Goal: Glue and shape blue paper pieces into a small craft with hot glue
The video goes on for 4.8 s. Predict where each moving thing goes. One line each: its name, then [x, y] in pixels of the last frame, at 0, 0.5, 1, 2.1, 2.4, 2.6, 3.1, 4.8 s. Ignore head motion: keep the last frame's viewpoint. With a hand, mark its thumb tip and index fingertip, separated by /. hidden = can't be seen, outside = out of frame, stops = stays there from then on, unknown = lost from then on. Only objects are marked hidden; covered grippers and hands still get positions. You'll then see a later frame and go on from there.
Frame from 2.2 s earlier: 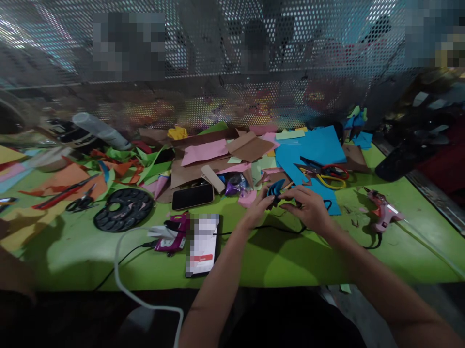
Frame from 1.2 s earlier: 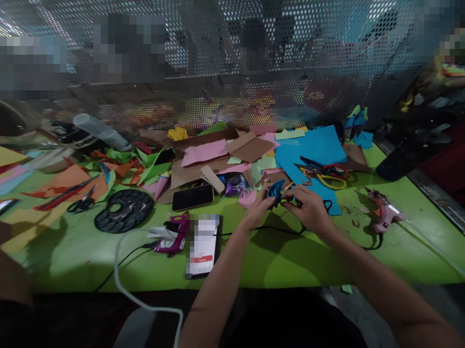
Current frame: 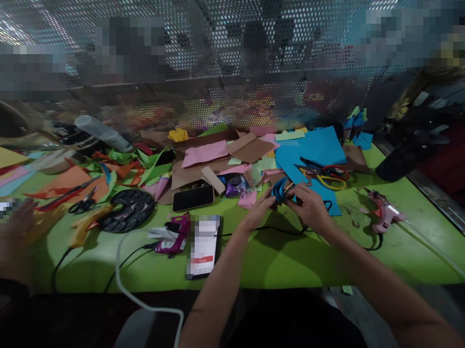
left hand: [276, 197]/[281, 188] [281, 198]/[279, 180] [281, 198]/[283, 182] [279, 193]/[279, 176] stops
right hand: [287, 200]/[286, 200] [287, 195]/[285, 195] [286, 196]/[288, 199] [289, 194]/[287, 194] [289, 194]/[287, 194] [289, 194]/[287, 193] [290, 193]/[287, 193] [293, 193]/[291, 193]

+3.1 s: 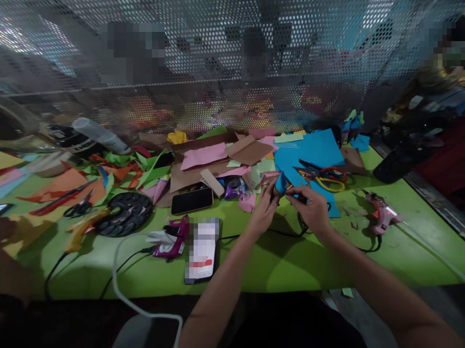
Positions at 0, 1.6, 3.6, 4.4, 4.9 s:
right hand: [289, 196]/[287, 195] [292, 195]/[290, 195] [287, 202]/[283, 203] stops

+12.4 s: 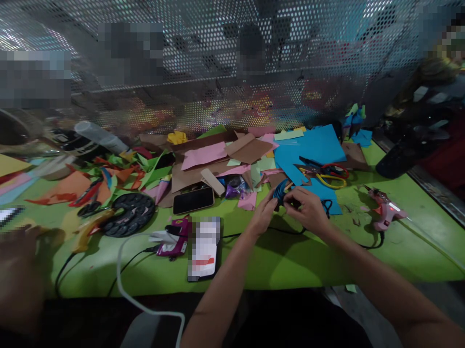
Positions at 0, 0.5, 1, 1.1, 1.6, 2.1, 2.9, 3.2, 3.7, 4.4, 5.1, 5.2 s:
left hand: [278, 197]/[282, 186] [277, 197]/[282, 187] [279, 197]/[285, 194] [279, 196]/[285, 194] [279, 201]/[286, 197] [276, 196]/[283, 194] [277, 199]/[282, 191] [272, 196]/[279, 188] [273, 195]/[277, 179] stops
right hand: [287, 203]/[286, 206] [287, 203]/[286, 205] [288, 200]/[286, 203] [288, 200]/[287, 203] [287, 201]/[286, 204] [288, 198]/[286, 198] [287, 201]/[280, 199] [285, 203]/[278, 200] [286, 204]/[278, 201] [384, 210]/[389, 212] unknown

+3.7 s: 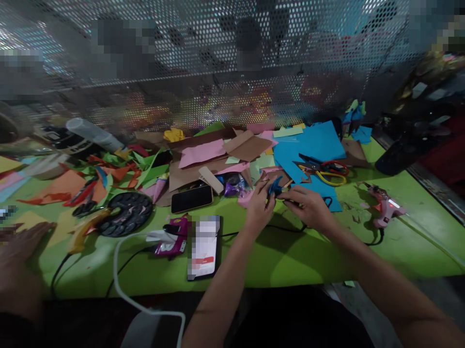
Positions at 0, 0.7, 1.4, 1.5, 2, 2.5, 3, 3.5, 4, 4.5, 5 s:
pink hot glue gun: [386, 206] [384, 206] [392, 204] [394, 204] [342, 201] [320, 195] [316, 195] [319, 198] [316, 197] [318, 197] [321, 198]
left hand: [273, 193]/[277, 177] [274, 191]/[277, 175] [275, 192]/[278, 176] [275, 192]/[278, 175] [275, 192]/[279, 174] [275, 193]/[280, 176] [277, 194]/[283, 178] [279, 195]/[284, 180] stops
right hand: [286, 202]/[278, 199] [384, 207]/[388, 209] unknown

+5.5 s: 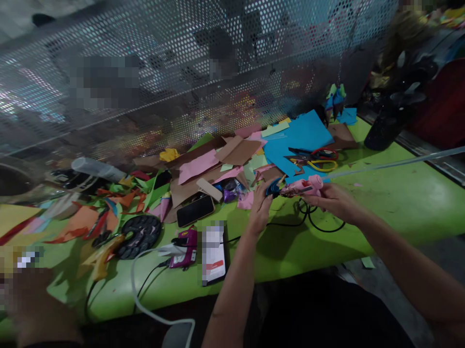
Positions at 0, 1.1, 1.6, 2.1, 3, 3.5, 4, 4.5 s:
pink hot glue gun: [307, 188] [307, 192] [303, 195] [306, 194] [304, 195] [308, 193] [304, 195] [338, 181]
right hand: [302, 197]/[307, 204] [303, 202]/[302, 206] [298, 205]/[292, 204] [302, 204]/[301, 208] [300, 205]/[295, 204] [304, 203]/[299, 202] [300, 205]/[293, 202] [334, 188]/[331, 197]

